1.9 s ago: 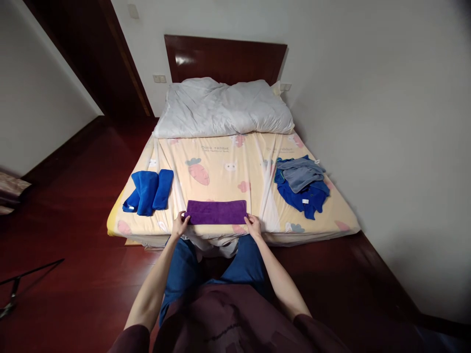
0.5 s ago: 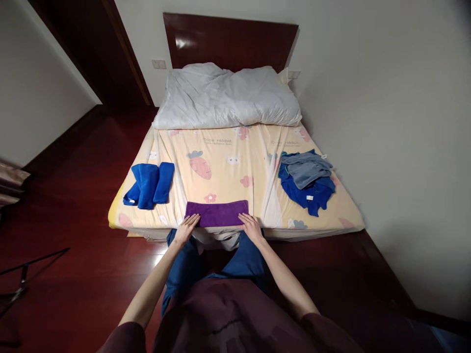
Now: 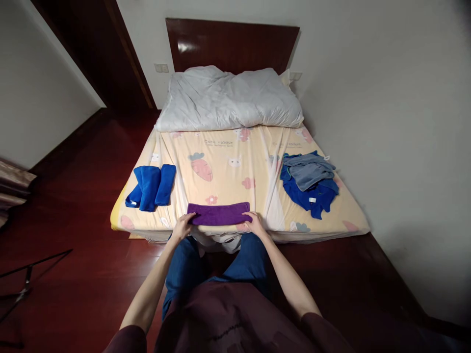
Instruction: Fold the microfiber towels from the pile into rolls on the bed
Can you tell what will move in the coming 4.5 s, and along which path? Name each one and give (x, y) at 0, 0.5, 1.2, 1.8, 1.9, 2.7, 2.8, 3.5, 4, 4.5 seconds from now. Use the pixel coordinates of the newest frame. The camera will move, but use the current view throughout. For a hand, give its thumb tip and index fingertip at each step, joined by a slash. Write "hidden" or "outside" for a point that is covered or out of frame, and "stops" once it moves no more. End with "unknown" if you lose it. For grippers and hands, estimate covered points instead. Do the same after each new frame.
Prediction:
purple microfiber towel: (219, 214) (219, 208) (218, 208) (217, 211) (217, 211) (170, 189) (158, 193) (149, 190) (149, 189) (151, 182)
left hand: (190, 223)/(196, 213) (190, 206)/(188, 201) (190, 221)/(186, 210) (194, 205)/(196, 211) (194, 205)/(195, 209) (158, 178)/(159, 173) (142, 179)/(144, 177) (136, 177)/(137, 176) (133, 174)/(131, 168) (174, 206)/(177, 205)
right hand: (247, 220)/(242, 213) (247, 205)/(247, 202) (251, 214)/(251, 206) (239, 213)/(235, 204) (239, 214)/(236, 205) (182, 211)/(183, 205) (173, 213)/(173, 207) (165, 214)/(167, 208) (165, 214)/(168, 206) (206, 263)/(207, 267)

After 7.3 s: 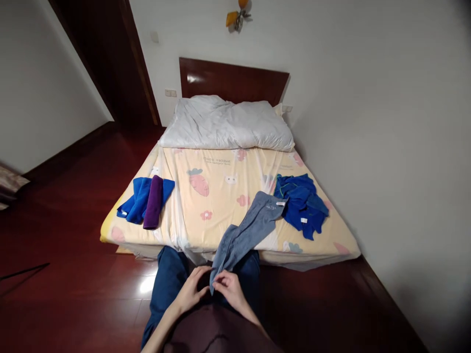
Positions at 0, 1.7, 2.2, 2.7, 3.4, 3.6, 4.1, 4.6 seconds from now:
gray-blue microfiber towel: (249, 229) (129, 304) (188, 273) (203, 280) (232, 205) (224, 218) (234, 269) (232, 187)
right hand: (210, 286)/(211, 282) (234, 295)/(222, 286) (290, 280)/(286, 274) (304, 311)/(300, 307) (320, 217)/(321, 215) (323, 245)/(325, 243) (324, 229)/(321, 229) (309, 187)/(311, 184)

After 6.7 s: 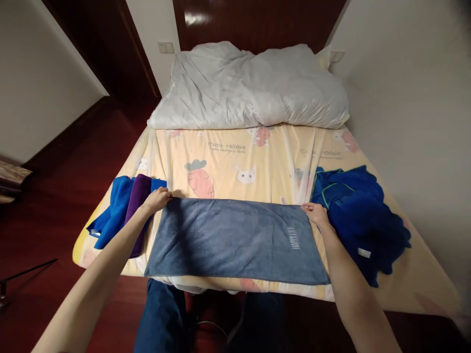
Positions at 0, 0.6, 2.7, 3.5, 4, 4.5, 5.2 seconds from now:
gray-blue microfiber towel: (235, 239) (233, 233) (233, 248) (232, 241) (229, 235) stops
left hand: (171, 198)/(173, 199) (170, 186)/(172, 186) (148, 298)/(153, 285) (139, 274)/(141, 267) (167, 272)/(168, 255) (165, 271)/(167, 261) (185, 204)/(177, 193)
right hand: (300, 206)/(302, 208) (300, 204)/(302, 207) outside/(259, 335) (253, 345)/(256, 321) (257, 279)/(258, 261) (301, 269)/(310, 257) (280, 213)/(287, 206)

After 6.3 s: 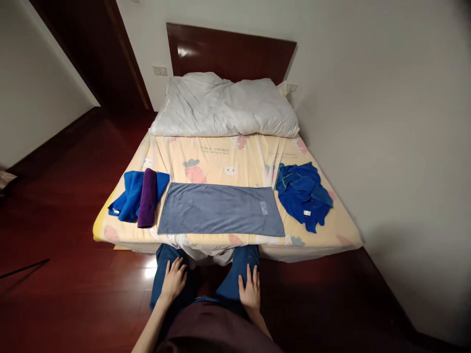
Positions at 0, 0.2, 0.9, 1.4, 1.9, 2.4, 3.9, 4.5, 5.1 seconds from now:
gray-blue microfiber towel: (221, 209) (221, 209) (221, 209) (221, 209) (223, 210) (222, 210) (212, 198) (205, 182) (214, 205)
left hand: (185, 273)/(189, 268) (200, 263)/(204, 255) (231, 257)/(225, 238) (230, 241)/(223, 229) (230, 247)/(224, 231) (228, 250)/(225, 234) (177, 221)/(175, 213) (139, 160)/(137, 149) (145, 203)/(150, 191)
right hand: (241, 277)/(248, 267) (241, 275)/(248, 264) (243, 275)/(249, 263) (244, 275)/(250, 263) (244, 274)/(250, 263) (242, 213)/(237, 210) (242, 152)/(241, 151) (260, 155)/(261, 149) (279, 207)/(276, 199)

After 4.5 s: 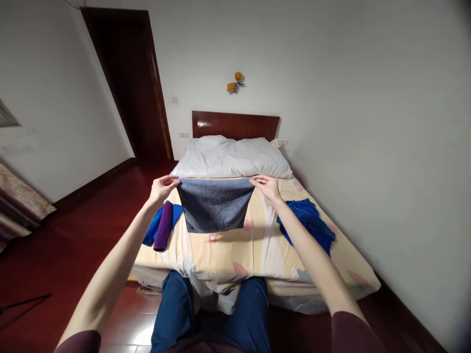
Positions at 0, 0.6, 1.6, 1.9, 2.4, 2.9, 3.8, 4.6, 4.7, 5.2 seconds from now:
gray-blue microfiber towel: (216, 204) (221, 219) (222, 203) (219, 237) (219, 238) (219, 244) (219, 246) (219, 245) (220, 243) (221, 241)
left hand: (182, 182)/(178, 178) (183, 203)/(184, 201) (192, 206)/(192, 201) (194, 256)/(192, 251) (192, 255)/(190, 258) (189, 264)/(187, 267) (202, 216)/(202, 218) (203, 215)/(203, 214) (203, 212)/(204, 211) (213, 223)/(212, 215)
right hand: (250, 181)/(252, 179) (264, 213)/(264, 211) (251, 215)/(253, 214) (240, 254)/(244, 258) (245, 262)/(247, 263) (245, 272)/(249, 274) (241, 223)/(240, 226) (240, 217)/(240, 219) (240, 216)/(239, 217) (231, 225)/(233, 218)

